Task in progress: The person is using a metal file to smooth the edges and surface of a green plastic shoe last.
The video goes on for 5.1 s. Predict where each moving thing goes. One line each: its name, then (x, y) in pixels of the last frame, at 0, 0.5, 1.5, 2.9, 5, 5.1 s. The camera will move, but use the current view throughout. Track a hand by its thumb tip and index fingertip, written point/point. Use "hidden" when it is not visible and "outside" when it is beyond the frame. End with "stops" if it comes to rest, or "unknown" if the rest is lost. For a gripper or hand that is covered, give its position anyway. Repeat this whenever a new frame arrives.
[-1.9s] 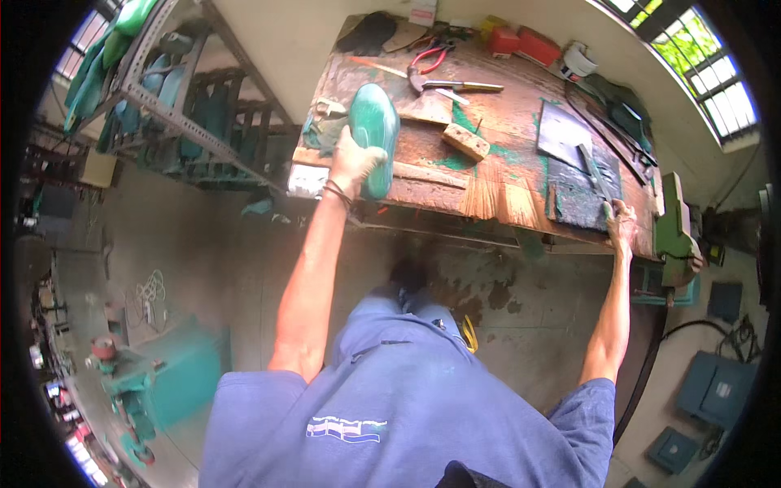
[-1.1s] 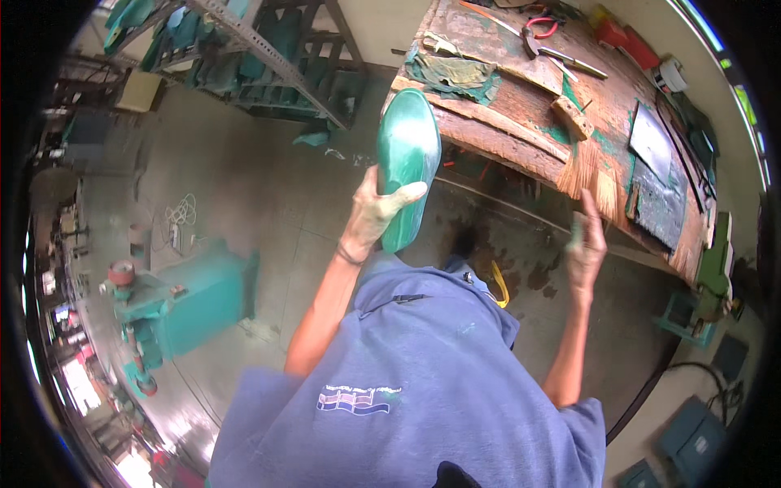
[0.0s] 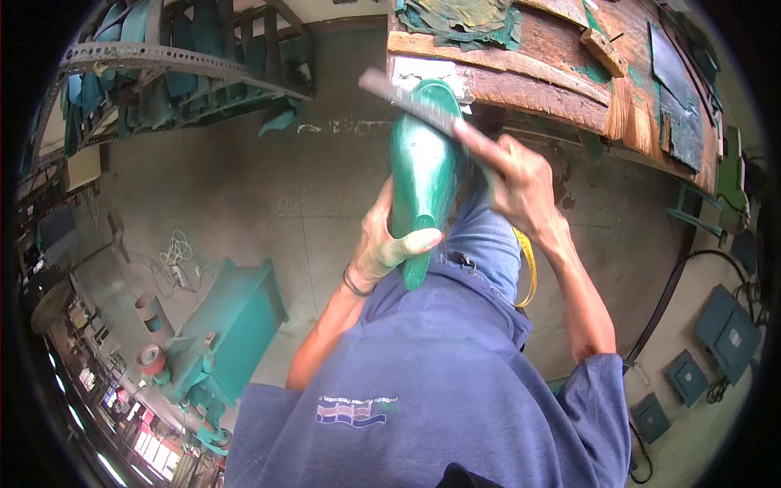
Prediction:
flat metal file: (439, 120) (425, 165) (400, 126) (437, 90) (447, 135) (442, 120)
left hand: (436, 238)/(416, 171) (435, 234)/(418, 173) (443, 232)/(423, 169) (438, 234)/(421, 171) (439, 249)/(421, 188) (440, 249)/(422, 188)
right hand: (491, 167)/(460, 131) (473, 198)/(452, 173) (447, 157)/(421, 133) (470, 129)/(455, 101) (492, 169)/(464, 137) (488, 156)/(463, 126)

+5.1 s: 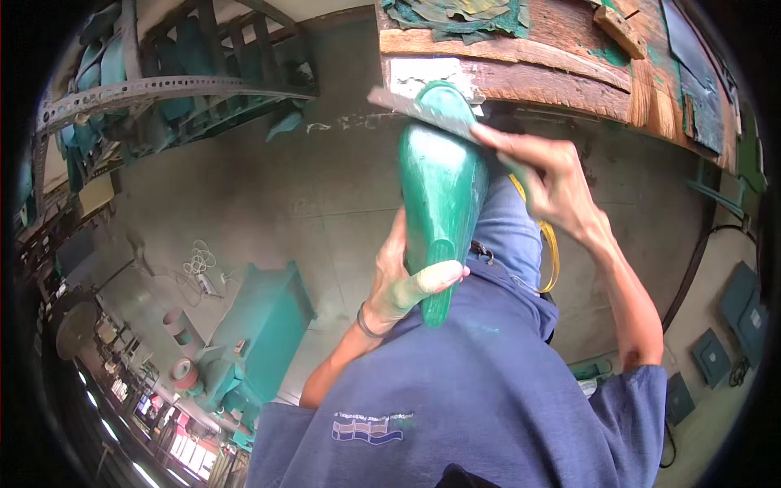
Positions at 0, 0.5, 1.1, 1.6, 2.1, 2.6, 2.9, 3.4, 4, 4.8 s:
flat metal file: (449, 123) (440, 91) (449, 137) (421, 85) (431, 111) (458, 141) (432, 125) (441, 160) (437, 87) (437, 96)
right hand: (502, 158)/(472, 130) (492, 139)/(464, 110) (503, 164)/(473, 133) (480, 130)/(449, 100) (489, 148)/(459, 120) (509, 176)/(472, 142) (489, 169)/(457, 139) (505, 193)/(467, 159) (474, 138)/(454, 105) (476, 145)/(457, 112)

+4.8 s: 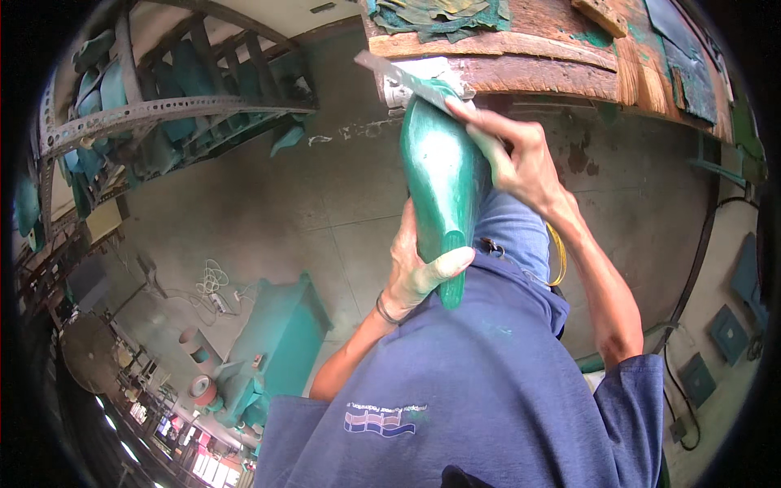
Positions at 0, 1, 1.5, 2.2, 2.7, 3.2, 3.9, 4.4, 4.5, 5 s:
green plastic shoe last: (441, 185) (439, 191) (443, 186) (435, 191) (460, 181) (448, 199) (448, 201) (450, 196) (447, 198) (441, 199)
flat metal file: (430, 95) (454, 137) (438, 101) (443, 142) (423, 99) (460, 169) (439, 162) (461, 214) (449, 153) (435, 116)
left hand: (461, 255)/(433, 190) (463, 255)/(438, 197) (462, 254)/(435, 190) (457, 257)/(431, 190) (494, 251)/(464, 189) (477, 268)/(452, 210) (473, 266)/(451, 208) (470, 263)/(451, 204) (469, 261)/(450, 201) (456, 265)/(441, 206)
right hand: (473, 139)/(451, 109) (496, 169)/(470, 140) (483, 143)/(460, 114) (500, 164)/(463, 136) (483, 132)/(448, 109) (507, 190)/(474, 167) (488, 192)/(461, 169) (496, 242)/(474, 216) (487, 193)/(465, 168) (481, 158)/(457, 132)

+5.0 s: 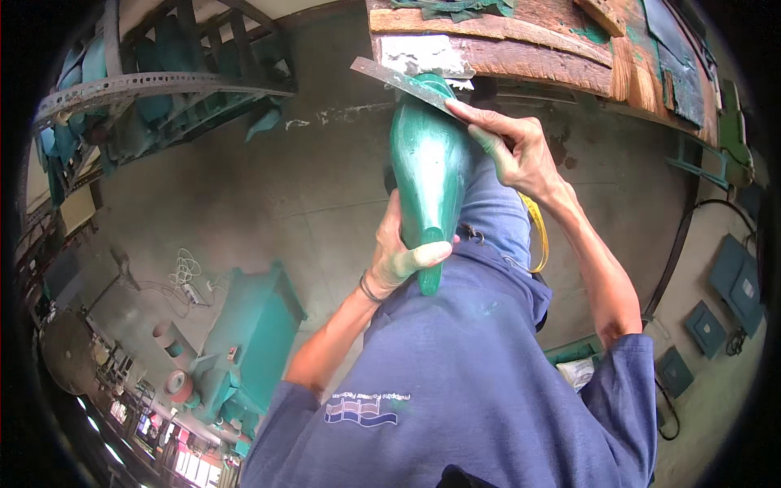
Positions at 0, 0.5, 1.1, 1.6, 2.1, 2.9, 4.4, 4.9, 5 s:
green plastic shoe last: (430, 179) (423, 181) (427, 180) (427, 179) (426, 182) (422, 182) (420, 182) (419, 182) (414, 184)
flat metal file: (427, 95) (424, 128) (442, 127) (422, 102) (424, 97) (423, 105) (430, 108) (409, 92) (420, 118)
left hand: (446, 247)/(428, 187) (441, 247)/(424, 187) (451, 246)/(428, 186) (447, 243)/(426, 187) (445, 245)/(424, 189) (445, 246)/(419, 189) (430, 250)/(410, 179) (434, 252)/(413, 190) (434, 252)/(411, 191)
right hand: (472, 140)/(449, 112) (472, 164)/(446, 137) (478, 158)/(456, 131) (470, 148)/(446, 120) (479, 138)/(451, 113) (464, 152)/(446, 122) (479, 136)/(451, 112) (471, 122)/(436, 97) (487, 142)/(449, 118)

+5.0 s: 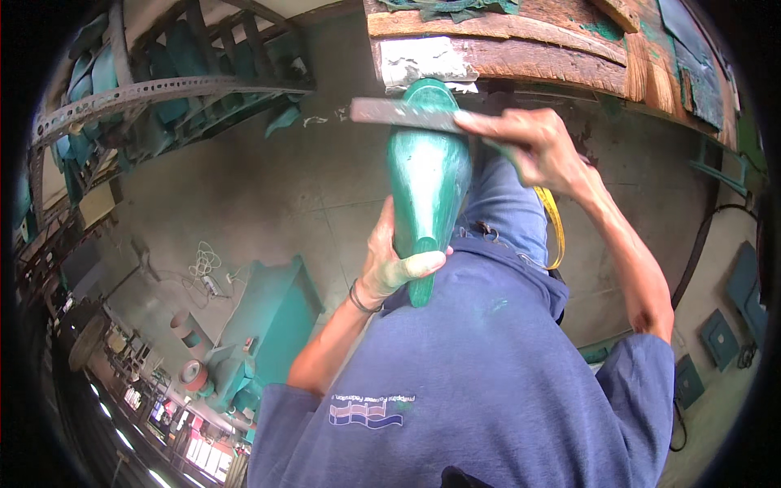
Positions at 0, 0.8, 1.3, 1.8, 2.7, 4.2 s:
flat metal file: (434, 120) (443, 129) (453, 147) (426, 101) (406, 119) (428, 76)
left hand: (443, 257)/(425, 193) (450, 253)/(429, 190) (452, 254)/(432, 192) (455, 251)/(437, 190) stops
right hand: (504, 145)/(464, 121) (508, 155)/(466, 128) (509, 173)/(471, 144) (491, 145)/(455, 114) (490, 169)/(438, 136) (466, 133)/(451, 97)

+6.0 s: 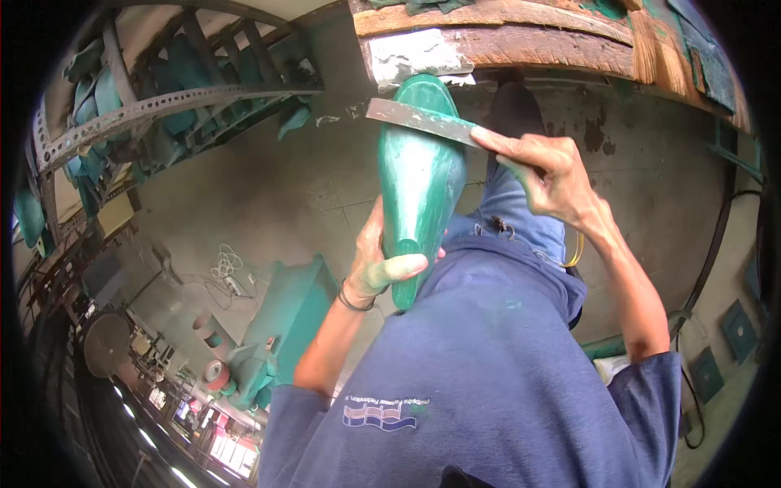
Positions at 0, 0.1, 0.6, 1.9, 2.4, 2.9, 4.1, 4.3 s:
green plastic shoe last: (417, 188) (421, 185) (418, 184) (359, 187) (451, 177) (448, 183) stops
flat metal file: (450, 129) (408, 90) (410, 91) (405, 96) (425, 70) (436, 113) (456, 141) (440, 87)
left hand: (425, 261)/(416, 184) (427, 259)/(417, 181) (425, 260)/(412, 184) (314, 267)/(321, 158) (449, 222)/(471, 167) (476, 244)/(455, 161) (475, 248)/(440, 157) (476, 246)/(442, 156)
right hand: (497, 156)/(463, 127) (482, 122)/(437, 98) (481, 125)/(436, 97) (446, 142)/(424, 107) (472, 117)/(445, 82) (499, 161)/(462, 125) (486, 179)/(470, 145) (476, 136)/(460, 105)

